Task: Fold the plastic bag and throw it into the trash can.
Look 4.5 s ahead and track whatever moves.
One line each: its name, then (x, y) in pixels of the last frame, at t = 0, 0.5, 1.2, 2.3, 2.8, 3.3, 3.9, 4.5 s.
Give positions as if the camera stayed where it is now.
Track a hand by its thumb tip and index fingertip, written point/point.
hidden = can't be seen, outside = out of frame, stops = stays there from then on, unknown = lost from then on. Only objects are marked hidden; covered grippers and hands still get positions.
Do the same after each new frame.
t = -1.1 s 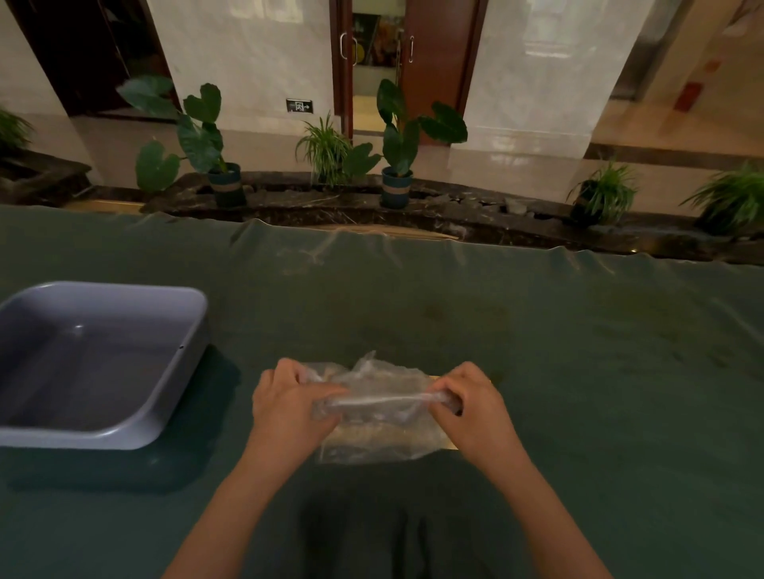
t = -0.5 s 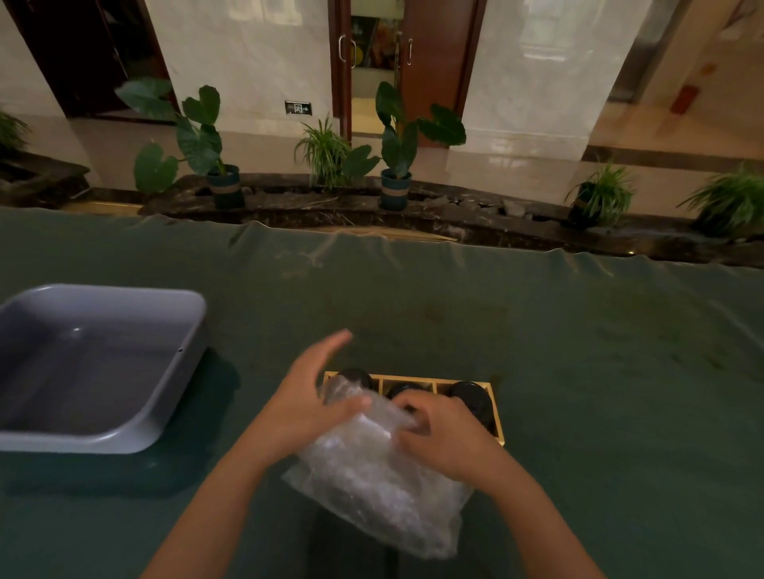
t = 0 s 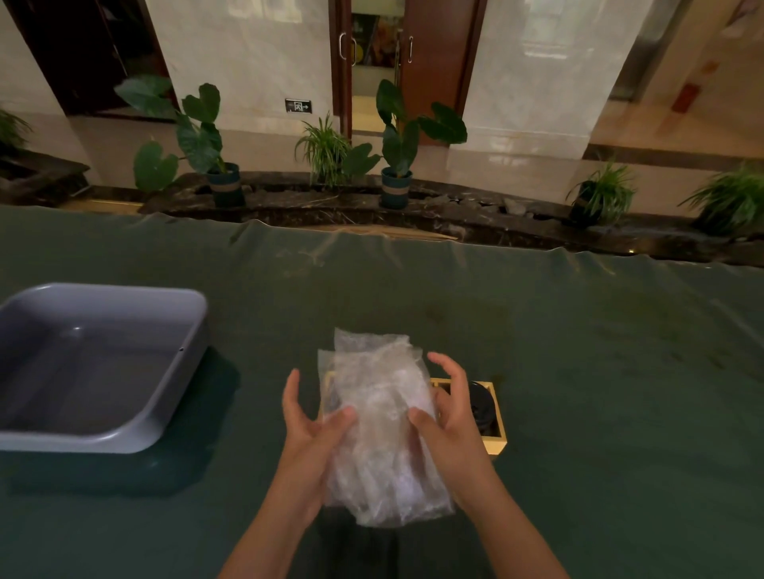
clear plastic bag: (380, 430) (393, 414) (385, 434) (390, 441) (512, 512) outside outside outside
left hand: (358, 415)/(312, 370) (360, 427)/(358, 447) (375, 440)/(382, 380) (359, 435)/(361, 408) (487, 489)/(494, 466) outside outside outside
right hand: (410, 412)/(418, 361) (416, 405)/(396, 390) (399, 453)/(396, 367) (420, 419)/(422, 407) (572, 543)/(576, 511) outside outside outside

